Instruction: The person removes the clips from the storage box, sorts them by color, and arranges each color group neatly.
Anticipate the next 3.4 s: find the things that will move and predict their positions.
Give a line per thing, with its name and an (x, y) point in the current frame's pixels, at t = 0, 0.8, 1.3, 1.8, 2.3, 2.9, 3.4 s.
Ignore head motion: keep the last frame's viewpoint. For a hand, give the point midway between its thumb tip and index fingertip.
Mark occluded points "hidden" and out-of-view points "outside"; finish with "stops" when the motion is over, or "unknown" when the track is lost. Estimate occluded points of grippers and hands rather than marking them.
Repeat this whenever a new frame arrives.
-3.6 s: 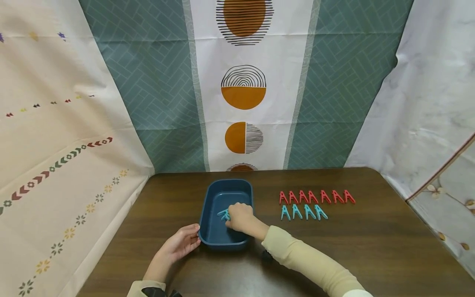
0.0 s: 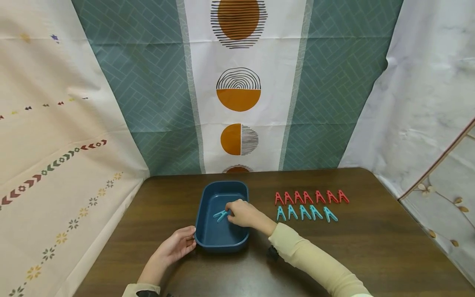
turquoise plastic clip: (221, 215) (224, 220) (230, 216) (242, 201) (282, 199) (335, 205) (340, 209)
right hand: (225, 215) (218, 228) (226, 222) (244, 205) (284, 204) (335, 210) (340, 214)

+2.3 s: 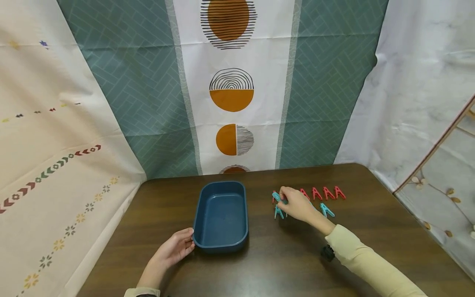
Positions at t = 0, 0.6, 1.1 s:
turquoise plastic clip: (278, 197) (331, 201) (336, 205)
right hand: (280, 202) (331, 207) (336, 211)

